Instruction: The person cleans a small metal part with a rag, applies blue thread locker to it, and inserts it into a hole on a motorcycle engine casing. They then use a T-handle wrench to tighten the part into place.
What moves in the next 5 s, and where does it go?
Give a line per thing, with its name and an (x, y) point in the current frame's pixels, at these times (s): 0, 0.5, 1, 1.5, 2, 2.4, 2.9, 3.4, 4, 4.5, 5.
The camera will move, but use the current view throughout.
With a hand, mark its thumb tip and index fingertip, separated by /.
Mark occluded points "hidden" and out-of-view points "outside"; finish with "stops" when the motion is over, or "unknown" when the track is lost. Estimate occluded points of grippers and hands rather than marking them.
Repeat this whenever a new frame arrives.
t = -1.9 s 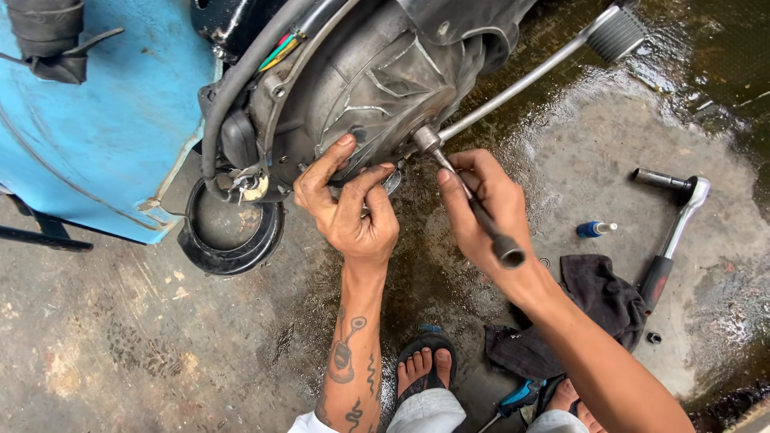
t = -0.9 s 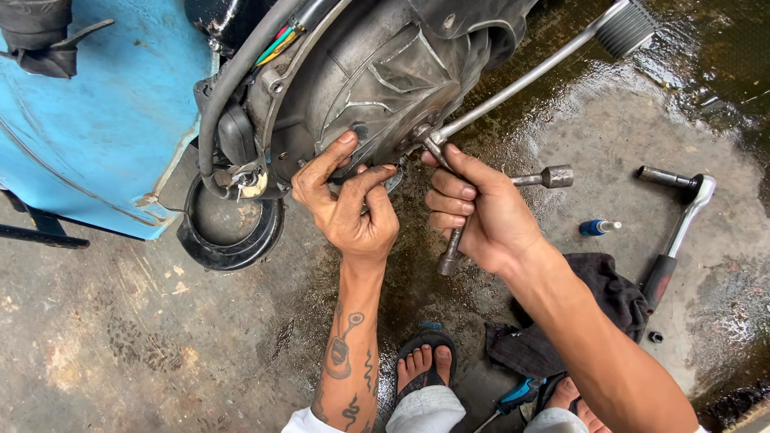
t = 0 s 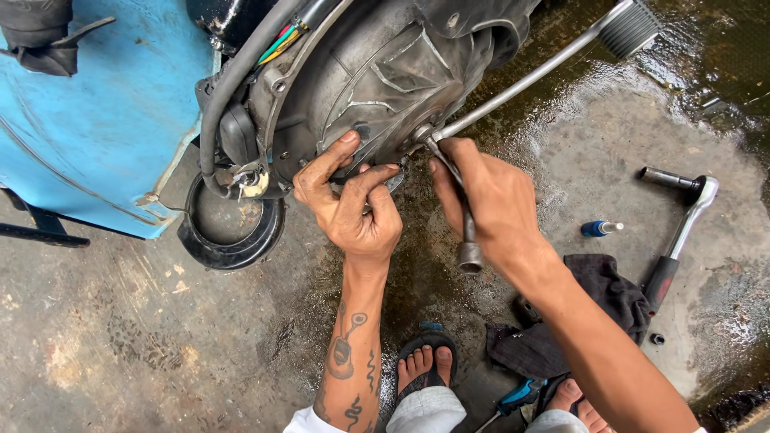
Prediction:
left hand: (367, 161)/(399, 171) (363, 162)/(395, 174) (365, 164)/(397, 176) (372, 201)/(398, 203) (443, 142)/(463, 150) (377, 172)/(362, 143) (368, 167)/(365, 140) (363, 166)/(362, 147) (350, 180)/(350, 155) (350, 188)/(349, 165) (353, 189)/(348, 166)
right hand: (440, 168)/(444, 158) (454, 164)/(428, 170) (443, 171)/(442, 158) (447, 147)/(416, 167) (474, 215)/(498, 218) (450, 194)/(452, 165) (485, 170)/(418, 203) (455, 172)/(442, 175) (478, 204)/(492, 173) (466, 171)/(435, 185) (449, 188)/(453, 177)

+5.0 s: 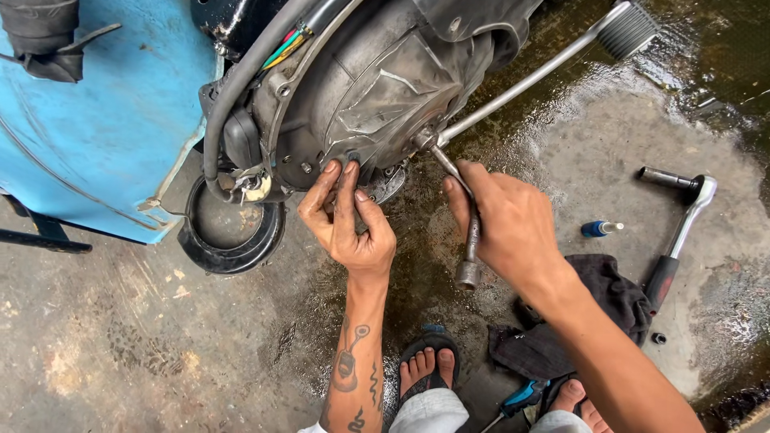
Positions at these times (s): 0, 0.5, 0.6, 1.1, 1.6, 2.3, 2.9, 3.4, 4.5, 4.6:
Y-shaped socket wrench: (472, 198) (469, 192) (472, 187) (470, 197) (473, 191) (469, 184) (487, 210) (480, 194) (475, 186) (474, 180)
finned metal flywheel: (391, 102) (386, 103) (388, 103) (388, 107) (388, 107) (391, 96) (395, 97) (395, 93) (393, 88) (392, 87)
left hand: (357, 190)/(353, 167) (355, 184)/(350, 168) (354, 185)/(350, 170) (396, 243)/(390, 212) (480, 271)/(463, 238) (364, 181)/(357, 158) (354, 177)/(357, 157) (348, 173)/(352, 155) (339, 138)/(328, 132) (340, 136)/(329, 131)
right hand: (453, 188)/(456, 177) (435, 169)/(435, 182) (439, 159)/(428, 179) (448, 155)/(424, 178) (472, 161)/(453, 231) (448, 169)/(461, 141) (461, 181)/(439, 196) (457, 181)/(456, 162) (446, 166)/(453, 155) (443, 164)/(448, 163)

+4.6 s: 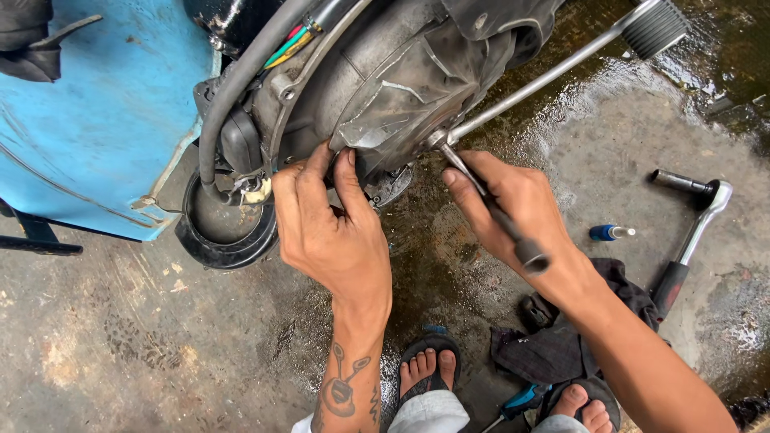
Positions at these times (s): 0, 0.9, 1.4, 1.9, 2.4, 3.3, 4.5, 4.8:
Y-shaped socket wrench: (486, 197) (493, 217) (489, 220) (490, 222) (493, 223) (480, 202) (484, 208) (487, 202)
left hand: (342, 153)/(330, 146) (346, 161)/(334, 158) (344, 165)/(331, 160) (344, 168)/(330, 162) (345, 167)/(329, 160) (341, 159)/(327, 153) (341, 167)/(332, 164) (338, 166)/(329, 164)
right hand: (453, 179)/(458, 177) (461, 190)/(454, 196) (463, 190)/(469, 178) (462, 194)/(466, 180) (462, 197)/(471, 193) (452, 172)/(460, 179) (455, 190)/(468, 154) (464, 169)/(440, 187)

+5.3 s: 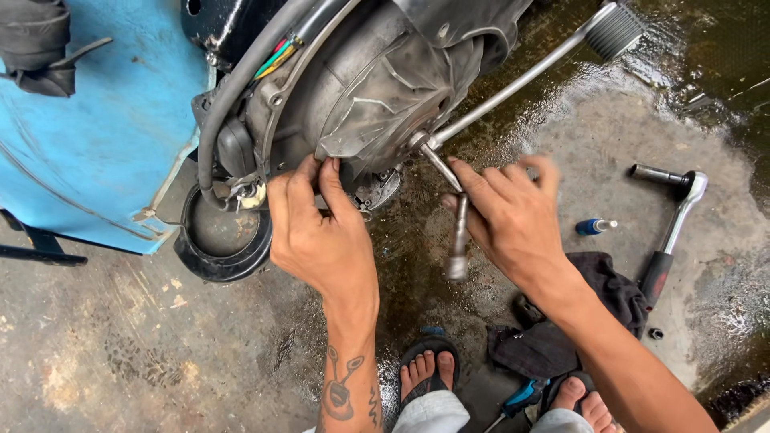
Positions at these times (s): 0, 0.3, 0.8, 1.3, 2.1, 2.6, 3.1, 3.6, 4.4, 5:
Y-shaped socket wrench: (463, 194) (470, 190) (470, 191) (474, 187) (472, 187) (468, 186) (462, 189) (467, 187) (477, 196) (464, 210)
finned metal flywheel: (384, 103) (383, 102) (386, 102) (387, 98) (390, 97) (389, 96) (384, 103) (388, 96) (391, 95) (398, 93)
right hand: (447, 208)/(457, 162) (480, 172)/(417, 207) (484, 183)/(456, 214) (490, 172)/(490, 225) (482, 179)/(448, 197) (476, 212)/(483, 180) (433, 162)/(437, 152) (437, 157)/(415, 161) (452, 176)/(453, 157) (445, 189)/(446, 168)

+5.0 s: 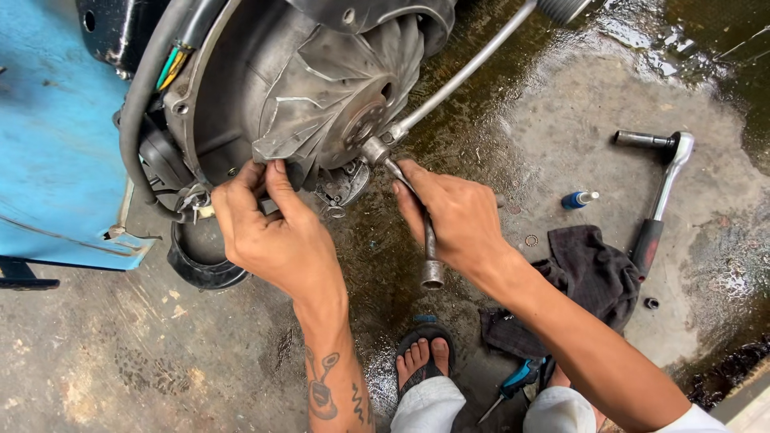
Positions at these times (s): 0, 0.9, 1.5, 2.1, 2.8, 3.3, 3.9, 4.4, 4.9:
Y-shaped socket wrench: (423, 207) (419, 192) (416, 177) (423, 179) (417, 186) (429, 199) (416, 188) stops
finned metal flywheel: (331, 96) (313, 101) (305, 100) (317, 105) (311, 105) (313, 104) (311, 103) (309, 107) (317, 108)
left hand: (269, 165)/(260, 165) (267, 171)/(252, 166) (261, 167)/(251, 170) (269, 169)/(262, 177) (266, 173)/(255, 176) (275, 175)/(253, 172) (274, 169)/(253, 170) (276, 159)/(260, 185) (280, 157)/(264, 182)
right hand: (402, 187)/(401, 165) (392, 168)/(391, 150) (377, 168)/(378, 158) (382, 153)/(370, 156) (396, 163)/(367, 169) (402, 174)/(403, 157) (390, 164)/(387, 141) (384, 160)/(381, 142) (379, 165)/(379, 150)

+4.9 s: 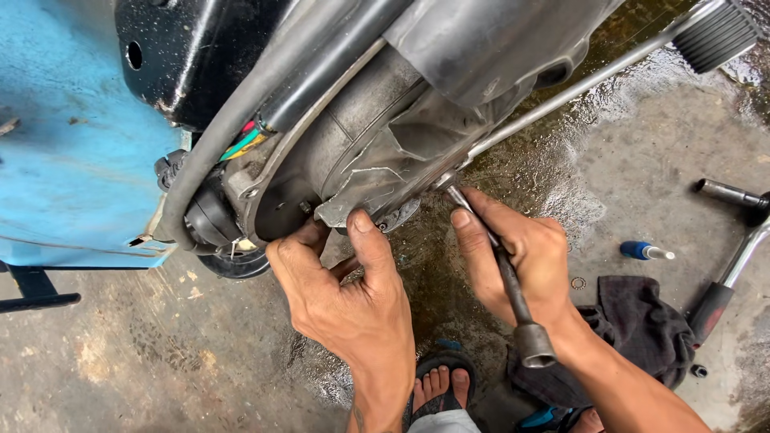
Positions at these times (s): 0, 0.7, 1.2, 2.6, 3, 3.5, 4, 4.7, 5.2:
Y-shaped socket wrench: (497, 245) (499, 241) (508, 288) (492, 261) (498, 249) (495, 250) (502, 253) (492, 285) (488, 275)
finned metal flywheel: (402, 153) (396, 153) (390, 187) (388, 166) (397, 163) (388, 163) (390, 158) (392, 163) (384, 162)
left hand: (353, 215)/(325, 231) (355, 220)/(323, 235) (332, 271)/(285, 242) (304, 213)/(311, 206) (302, 218)/(330, 219) (302, 218)/(326, 221) (306, 219)/(312, 217) (298, 222)/(299, 209) (296, 218)/(308, 203)
right hand: (458, 217)/(456, 194) (461, 213)/(447, 197) (479, 258)/(481, 233) (451, 219)/(437, 209) (461, 213)/(446, 209) (464, 212)/(449, 204) (466, 236)/(456, 213) (468, 263)/(462, 234) (459, 248)/(455, 221)

